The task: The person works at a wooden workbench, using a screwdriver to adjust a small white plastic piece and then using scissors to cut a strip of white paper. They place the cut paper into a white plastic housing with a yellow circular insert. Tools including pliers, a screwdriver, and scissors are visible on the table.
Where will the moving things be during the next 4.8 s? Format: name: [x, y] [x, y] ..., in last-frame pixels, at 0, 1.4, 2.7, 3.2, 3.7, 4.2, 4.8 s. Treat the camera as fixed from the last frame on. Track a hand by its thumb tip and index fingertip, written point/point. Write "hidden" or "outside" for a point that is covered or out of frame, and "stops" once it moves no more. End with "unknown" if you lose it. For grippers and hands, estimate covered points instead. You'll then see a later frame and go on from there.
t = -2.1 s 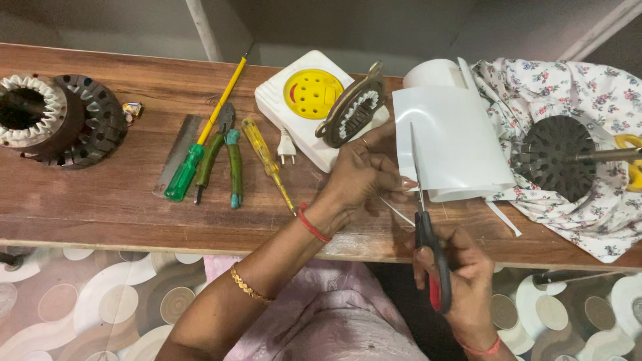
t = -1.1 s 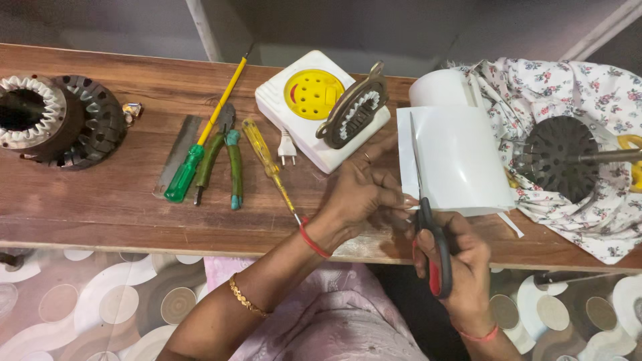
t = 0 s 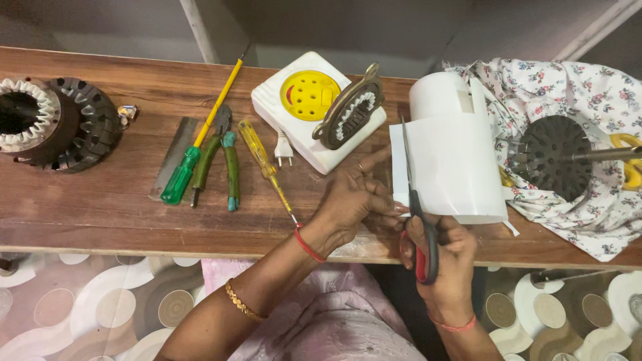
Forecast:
black and red scissors: [413, 198] [433, 198] stops
roll of white paper: [454, 148] [417, 141] [520, 23] [542, 82] [537, 72] [525, 47] [525, 47]
long white paper strip: [399, 165] [352, 17] [341, 32] [336, 36] [344, 35] [333, 27] [351, 43]
small white paper piece: hidden hidden [332, 83] [329, 81] [336, 84] [329, 69] [337, 70]
left hand: [391, 206]/[389, 150] [332, 59]/[336, 40] [334, 74]/[331, 66] [331, 70]/[327, 62] [336, 74]/[332, 63] [337, 63]/[330, 57] [345, 74]/[345, 60]
right hand: [414, 220]/[410, 222] [320, 125]/[313, 42] [483, 82]/outside [496, 145]/[514, 103] [432, 75]/[449, 15] [344, 78]/[350, 32] [379, 21]/[359, 31]

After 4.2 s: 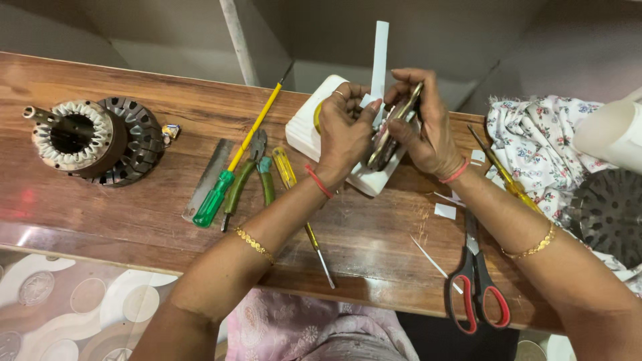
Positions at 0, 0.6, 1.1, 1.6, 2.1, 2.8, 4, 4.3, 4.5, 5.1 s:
long white paper strip: [379, 65] [397, 85] [439, 56] [453, 62] [481, 74] [499, 109] [477, 135] [476, 132] [473, 133] [481, 135]
left hand: [380, 101]/[373, 94] [387, 114]/[389, 99] [395, 95]/[395, 73] [417, 97]/[419, 58] [442, 142]/[440, 53] [431, 130]/[442, 80] [429, 173]/[431, 176] [431, 167]/[432, 176] stops
right hand: [388, 126]/[398, 75] [431, 67]/[408, 74] [420, 81]/[432, 70] [435, 91]/[471, 53] [453, 112]/[467, 84] [456, 129]/[468, 113] [451, 160]/[447, 155] [451, 156]/[444, 156] [449, 158]/[441, 158] [445, 165]/[436, 162]

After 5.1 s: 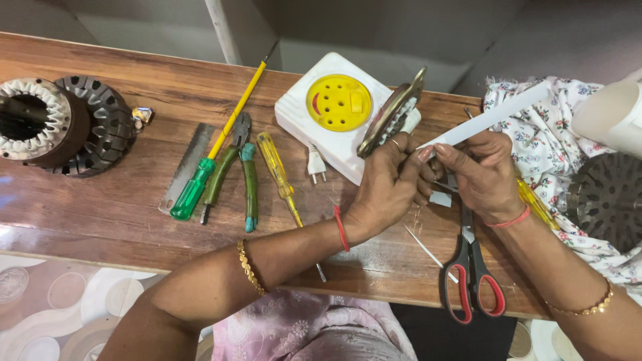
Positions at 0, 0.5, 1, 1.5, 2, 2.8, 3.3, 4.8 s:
long white paper strip: [483, 119] [485, 122] [484, 123] [485, 124] [478, 125] [467, 126] [449, 152] [427, 163]
white extension box with yellow socket disc: [344, 115] [344, 115] [344, 115] [344, 115] [344, 115] [344, 115] [344, 115] [361, 124]
metal stator with white slot liners: [392, 114] [392, 114] [392, 114] [392, 114] [392, 114] [392, 114] [392, 114] [391, 130]
left hand: [425, 151]/[424, 163] [430, 154]/[426, 160] [433, 162]/[427, 160] [428, 153]/[429, 163] [425, 151]/[425, 161] [421, 151]/[423, 161] [414, 172]/[408, 182] [352, 68]/[330, 75]
right hand: [444, 153]/[434, 149] [445, 148]/[438, 145] [445, 148]/[438, 145] [444, 150]/[435, 147] [445, 159]/[440, 160] [457, 266]/[466, 235] [461, 157]/[444, 130] [445, 150]/[442, 99]

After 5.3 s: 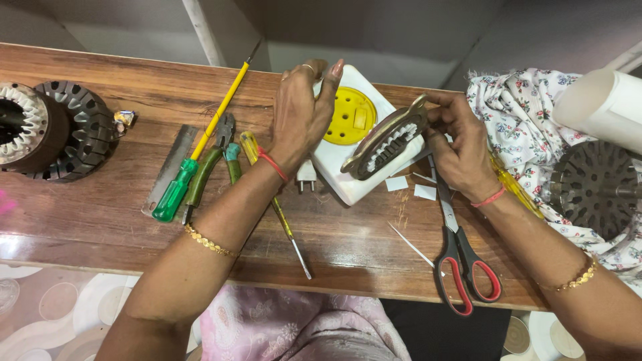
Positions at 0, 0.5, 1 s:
left hand: [342, 66]/[326, 71] [341, 66]/[328, 75] [343, 86]/[326, 78]

